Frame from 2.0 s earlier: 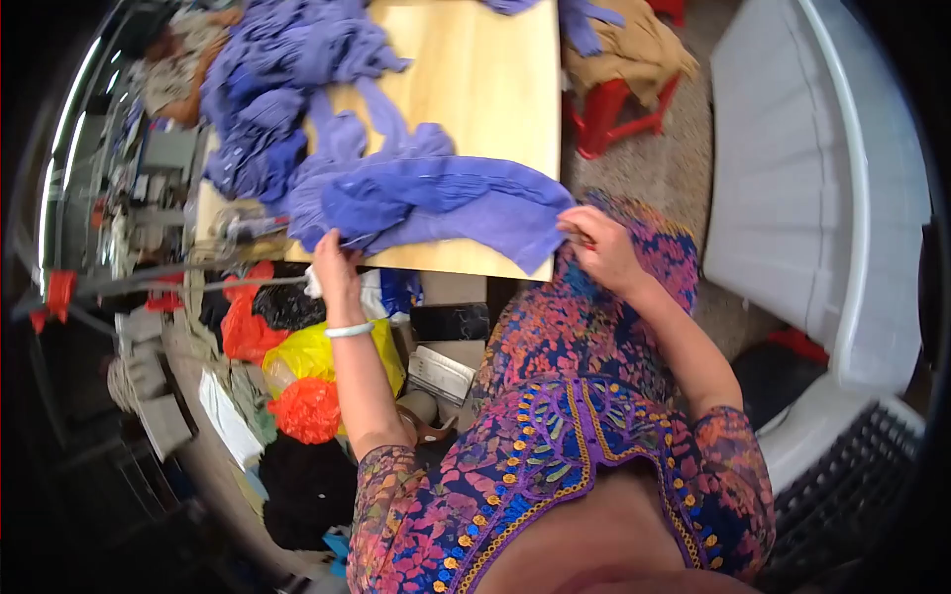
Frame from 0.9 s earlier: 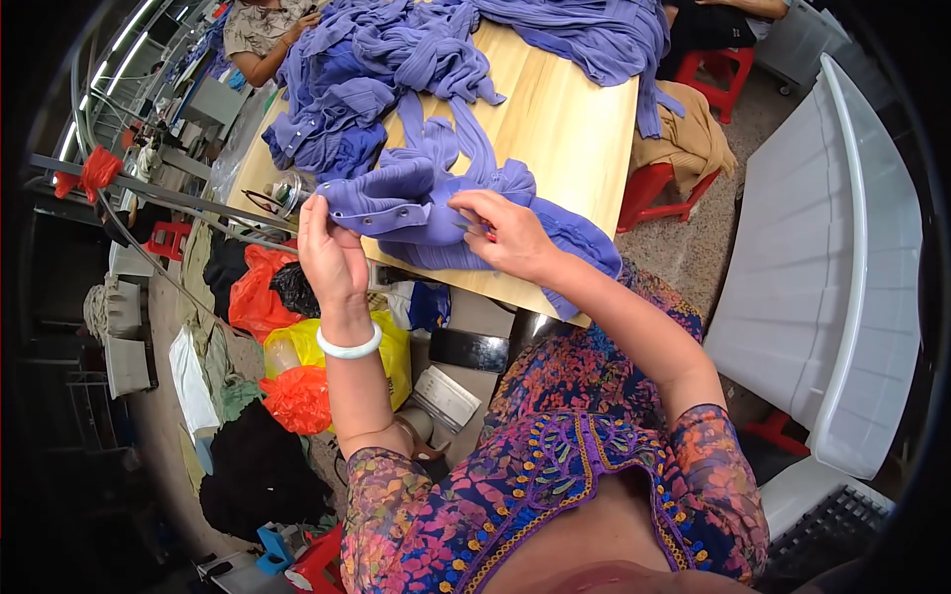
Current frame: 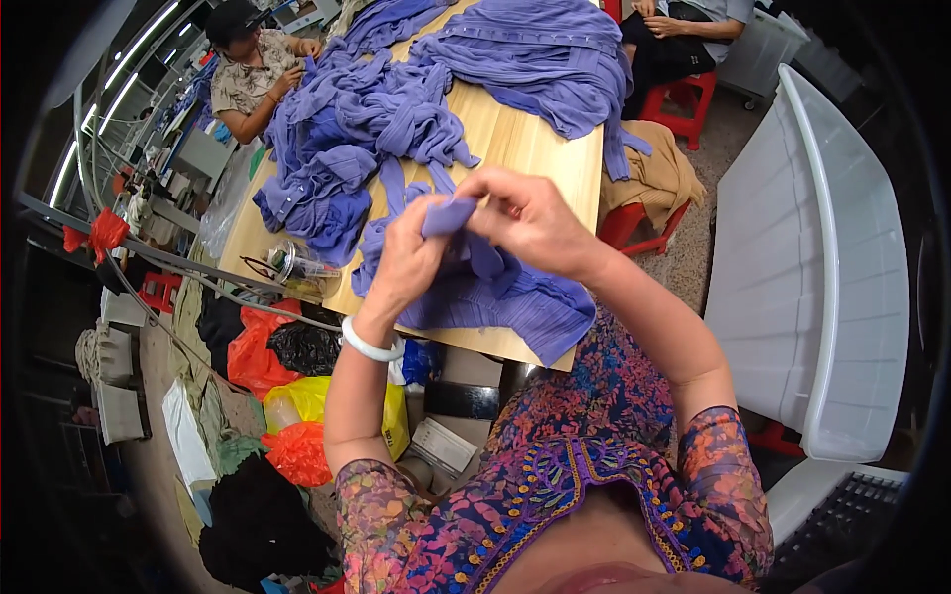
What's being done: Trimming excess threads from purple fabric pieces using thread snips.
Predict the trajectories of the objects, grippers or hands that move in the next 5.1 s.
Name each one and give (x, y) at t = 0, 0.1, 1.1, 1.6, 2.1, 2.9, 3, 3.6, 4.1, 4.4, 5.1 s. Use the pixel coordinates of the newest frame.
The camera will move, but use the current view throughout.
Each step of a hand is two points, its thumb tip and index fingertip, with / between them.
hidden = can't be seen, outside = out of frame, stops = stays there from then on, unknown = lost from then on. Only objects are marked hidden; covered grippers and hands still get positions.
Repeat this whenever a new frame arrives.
purple pleated garment: (468, 275) (468, 265) (572, 60) (819, 169) (847, 228) (638, 12) (508, 29) (537, 53) stops
red-handled thread snips: (502, 208) (529, 183) hidden hidden hidden hidden hidden (519, 200) (518, 198) (516, 198) (511, 199)
left hand: (442, 226)/(445, 201) (439, 196)/(449, 183) (598, 42)/outside (479, 234)/(459, 203) (433, 230)/(409, 215) (447, 230)/(425, 219) (446, 233)/(423, 221) (445, 231)/(423, 220) (347, 171)/(327, 159) (300, 213)/(287, 206) (274, 188)/(270, 194)
right hand: (465, 217)/(458, 205) (486, 193)/(482, 177) (729, 45)/(732, 15) unknown

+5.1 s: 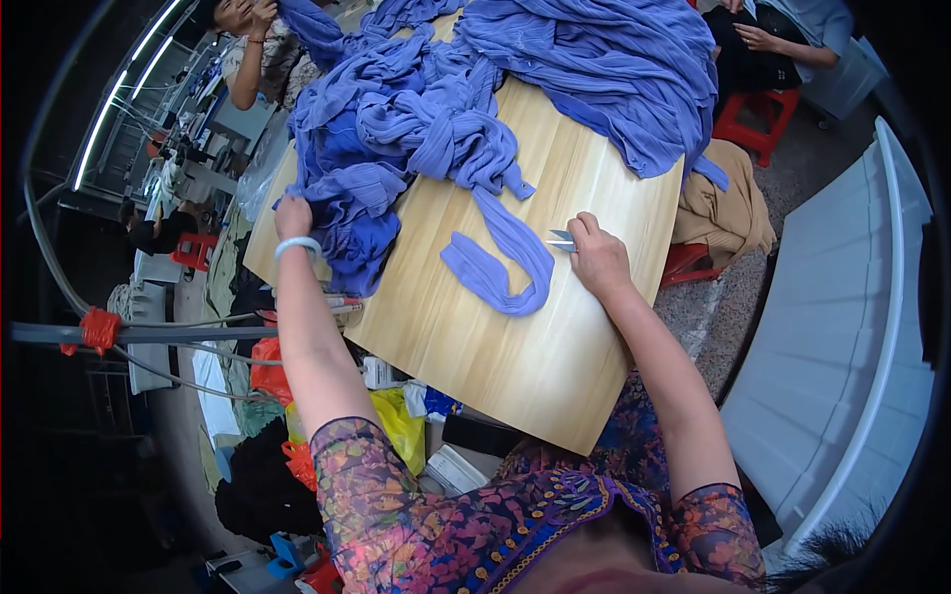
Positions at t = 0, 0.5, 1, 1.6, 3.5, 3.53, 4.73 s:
purple pleated garment: (345, 211) (328, 194) (325, 218) (479, 400) (522, 283) (528, 283) (496, 295)
red-handled thread snips: (565, 242) (557, 251) (616, 243) (638, 278) (553, 396) (555, 398) hidden
left hand: (296, 196)/(293, 200) (188, 98)/(197, 104) unknown
right hand: (576, 244)/(578, 234) (577, 251)/(573, 242) (612, 251)/(616, 250) (605, 285)/(600, 260) (556, 401)/(560, 397) (556, 403)/(561, 400) (572, 411)/(575, 401)

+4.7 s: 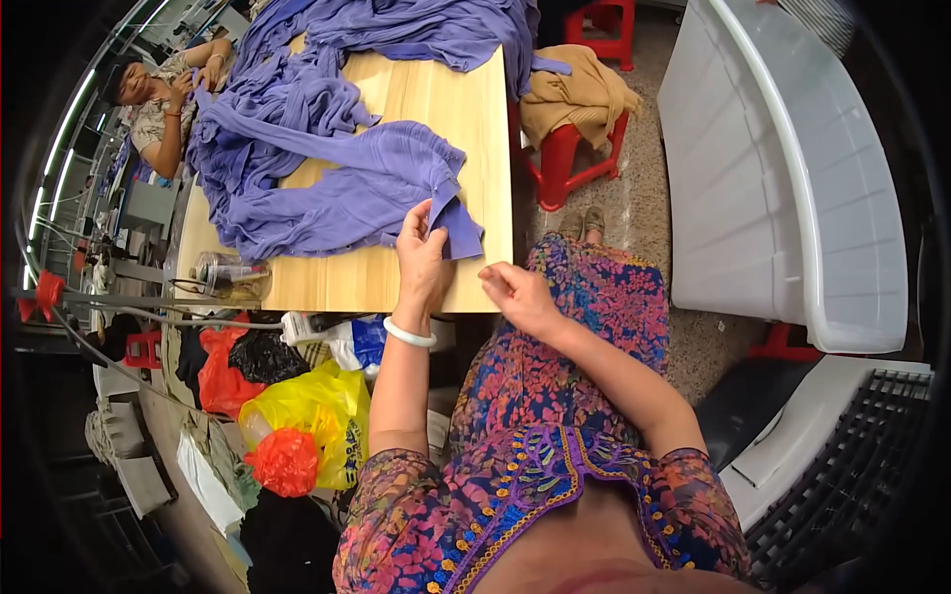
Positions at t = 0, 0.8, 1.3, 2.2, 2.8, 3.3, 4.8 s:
purple pleated garment: (364, 186) (369, 209) (380, 207) (380, 205) (400, 207) stops
red-handled thread snips: hidden (496, 259) (515, 253) (539, 243) (513, 291) (501, 298) (495, 296)
left hand: (446, 227)/(435, 200) (454, 304)/(446, 267) (448, 290)/(500, 300) (428, 292)/(423, 273) (455, 288)/(454, 275) (448, 291)/(450, 278) (455, 297)/(451, 278)
right hand: (488, 284)/(487, 275) (470, 239)/(477, 247) (487, 228)/(494, 229) (513, 233)/(512, 231) (506, 303)/(515, 281) (495, 311)/(499, 289) (500, 308)/(499, 283)

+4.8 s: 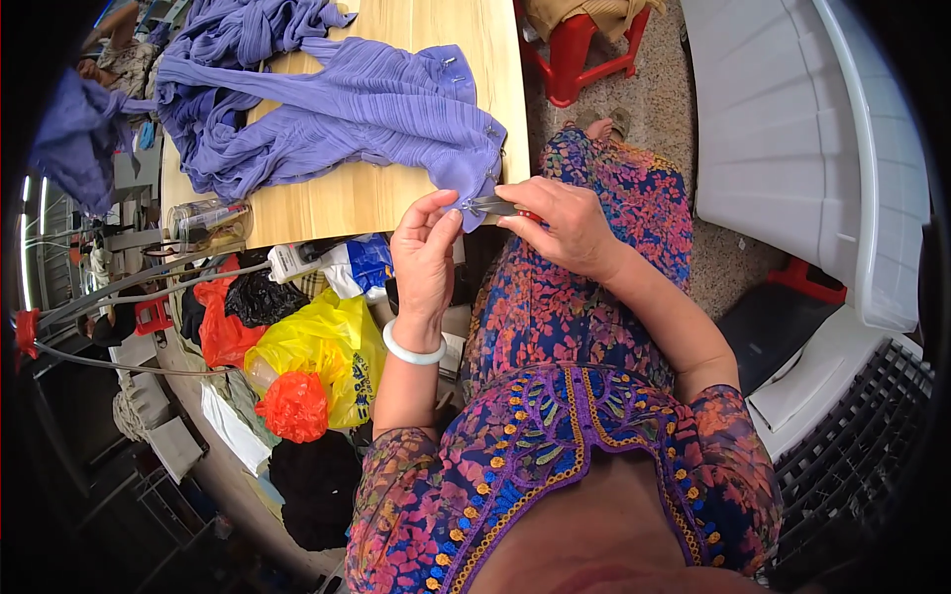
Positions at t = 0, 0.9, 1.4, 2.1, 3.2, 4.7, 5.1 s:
red-handled thread snips: (504, 208) (492, 210) (494, 209) (491, 206) (493, 203) (507, 200) (514, 191)
right hand: (510, 222)/(508, 193) (506, 222)/(502, 196) (507, 221)/(504, 192) (504, 222)/(499, 196) (503, 218)/(499, 192) (505, 215)/(507, 184) (492, 201)/(498, 161)

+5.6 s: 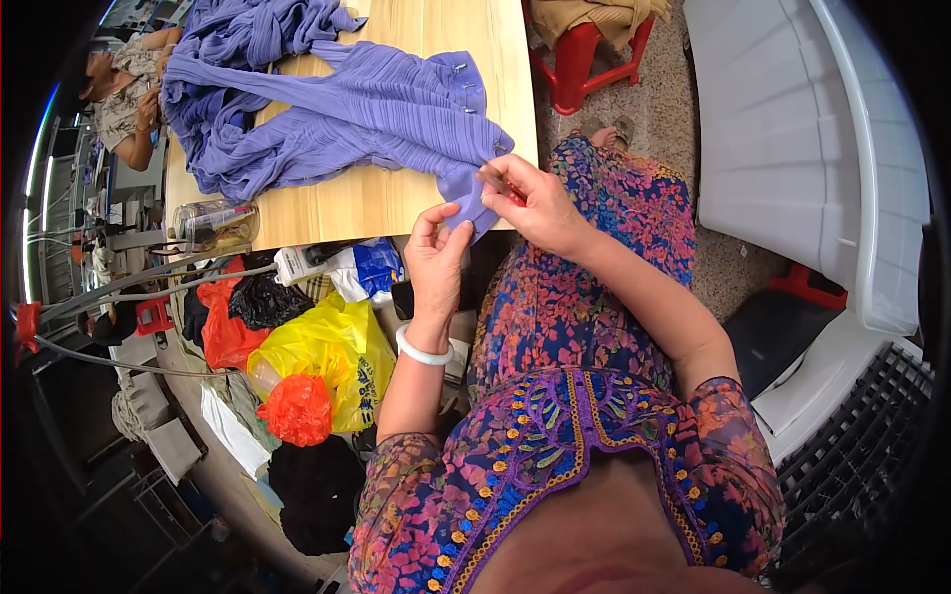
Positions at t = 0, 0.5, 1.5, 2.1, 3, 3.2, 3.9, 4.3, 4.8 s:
red-handled thread snips: (504, 187) (507, 191) (517, 216) (524, 189) (503, 228) (504, 227) (504, 229) (501, 231) (536, 183)
left hand: (471, 226)/(456, 207) (494, 217)/(484, 199) (481, 216)/(479, 204) (489, 223)/(485, 209) (470, 213)/(475, 213) (473, 215)/(480, 213) (471, 217)/(477, 216) (471, 219)/(476, 219) (470, 237)/(475, 236)
right hand: (487, 200)/(487, 179) (491, 203)/(493, 182) (520, 230)/(524, 193) (501, 207)/(508, 175) (513, 240)/(505, 252) (514, 236)/(503, 247) (512, 235)/(505, 249) (511, 241)/(505, 251) (506, 183)/(498, 170)

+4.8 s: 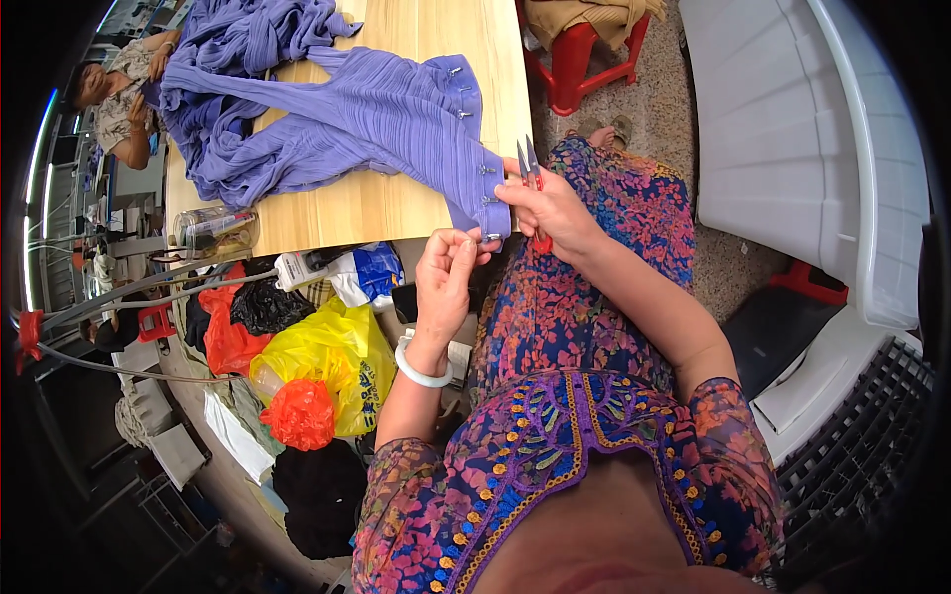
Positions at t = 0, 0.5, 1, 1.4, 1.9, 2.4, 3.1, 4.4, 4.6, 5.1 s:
red-handled thread snips: (532, 186) (516, 182) (503, 188) (507, 186) (493, 204) (485, 199) (479, 195) (475, 212) stops
left hand: (468, 241)/(473, 239) (450, 222)/(438, 205) (466, 220)/(456, 209) (446, 216)/(448, 216) (449, 216)/(453, 215) (452, 213)/(459, 211) (462, 217)/(465, 218) (442, 214)/(452, 211) (445, 214)/(452, 212) (452, 215)/(456, 211)
right hand: (502, 186)/(494, 174) (487, 204)/(487, 179) (485, 213)/(479, 186) (482, 207)/(483, 178) (498, 213)/(503, 196) (497, 211)/(499, 189) (490, 211)/(494, 191) (492, 225)/(504, 206) stops

